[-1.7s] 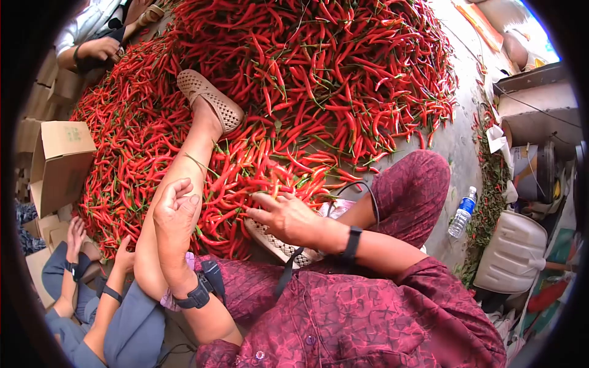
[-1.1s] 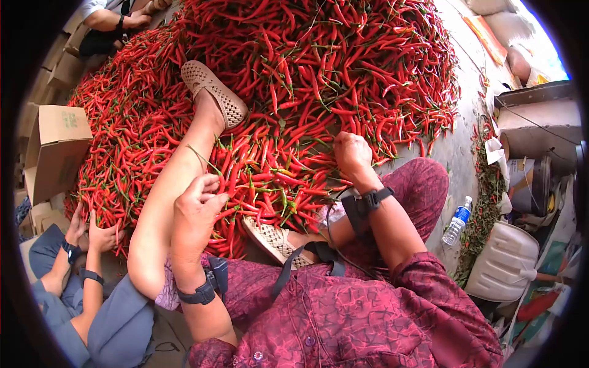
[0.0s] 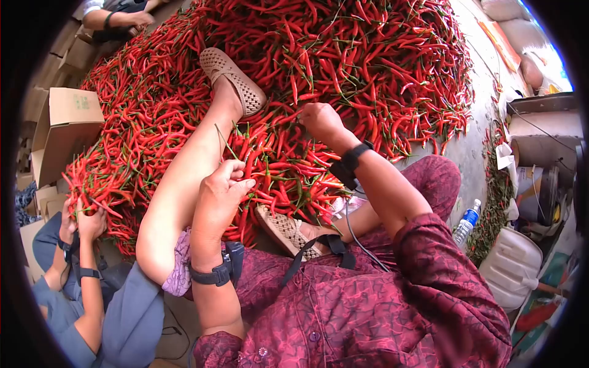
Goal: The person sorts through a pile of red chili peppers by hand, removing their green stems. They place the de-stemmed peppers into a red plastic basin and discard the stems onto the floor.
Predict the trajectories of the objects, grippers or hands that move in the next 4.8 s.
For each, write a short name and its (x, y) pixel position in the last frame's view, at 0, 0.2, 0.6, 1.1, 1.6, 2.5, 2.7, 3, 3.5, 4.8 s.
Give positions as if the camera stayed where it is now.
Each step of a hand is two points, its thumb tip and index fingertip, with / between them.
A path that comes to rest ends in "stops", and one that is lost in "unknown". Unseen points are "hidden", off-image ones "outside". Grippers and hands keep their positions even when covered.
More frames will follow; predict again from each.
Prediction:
left hand: (255, 185)/(248, 169) (280, 196)/(276, 179) (273, 194)/(266, 177) (272, 191)/(264, 174) (271, 191)/(263, 172) (267, 191)/(261, 174) (268, 192)/(262, 173) (261, 196)/(254, 177) (267, 194)/(259, 176) (323, 186)/(319, 178)
right hand: (307, 123)/(307, 123) (317, 160)/(316, 160) (309, 180)/(313, 178) (331, 135)/(329, 134) (304, 119)/(304, 115) (449, 113)/(449, 111) (442, 106)/(441, 100) (338, 90)/(352, 64) (317, 164)/(312, 155) (334, 181)/(334, 182)

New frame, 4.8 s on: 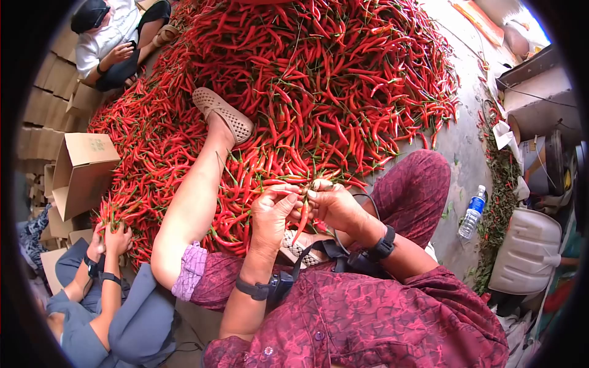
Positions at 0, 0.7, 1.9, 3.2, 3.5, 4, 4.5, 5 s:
thin white string: (298, 32) (298, 32) (298, 32) (299, 43) (318, 66) (370, 78) hidden hidden
left hand: (296, 193)/(294, 187) (273, 197)/(274, 193) (205, 195)/(209, 192) (212, 195)/(213, 193) (224, 190)/(226, 187) (233, 193)/(234, 192) (241, 191)/(243, 190) (229, 194)/(232, 192)
right hand: (310, 188)/(311, 189) (307, 187)/(306, 189) (300, 177)/(291, 170) (288, 85)/(287, 83) (325, 105)/(336, 110) (431, 145)/(432, 158) (347, 117)/(346, 119) (273, 100)/(275, 105)

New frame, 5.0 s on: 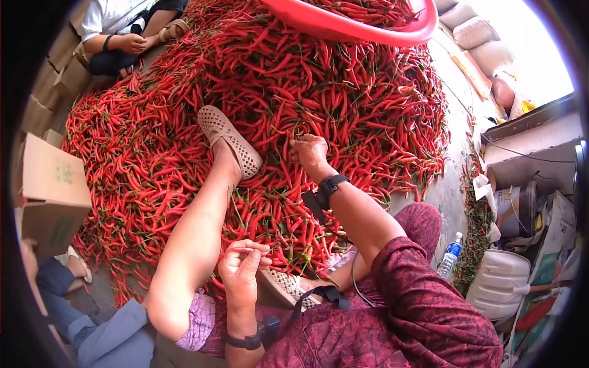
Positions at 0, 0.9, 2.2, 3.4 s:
left hand: (257, 248)/(257, 245) (270, 253)/(267, 249) (277, 228)/(274, 225) (288, 245)/(288, 245)
right hand: (291, 141)/(293, 146) (348, 213)/(344, 208) (511, 48)/(505, 39) (478, 210)/(478, 206)

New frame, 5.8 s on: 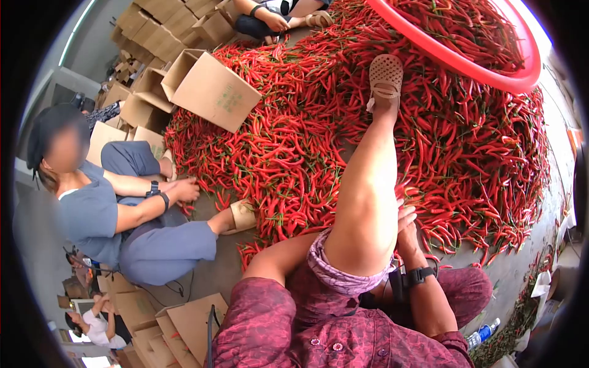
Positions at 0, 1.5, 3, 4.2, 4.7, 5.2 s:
left hand: (372, 224)/(377, 211) (363, 131)/(357, 118) (420, 203)/(414, 180) (478, 133)/(475, 115) (420, 183)/(434, 151) (387, 212)/(391, 204)
right hand: (391, 220)/(395, 208) (453, 197)/(451, 191) (479, 198)/(482, 196) (501, 188)/(500, 183) (485, 188)/(484, 184) (521, 183)/(523, 179)

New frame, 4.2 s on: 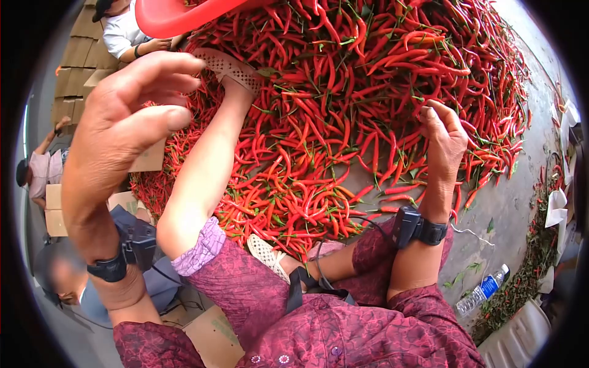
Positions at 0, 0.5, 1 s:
left hand: (190, 114)/(208, 74) (315, 146)/(316, 101) (279, 198)/(281, 188)
right hand: (430, 109)/(429, 101) (408, 117)/(406, 112) (464, 90)/(467, 81)

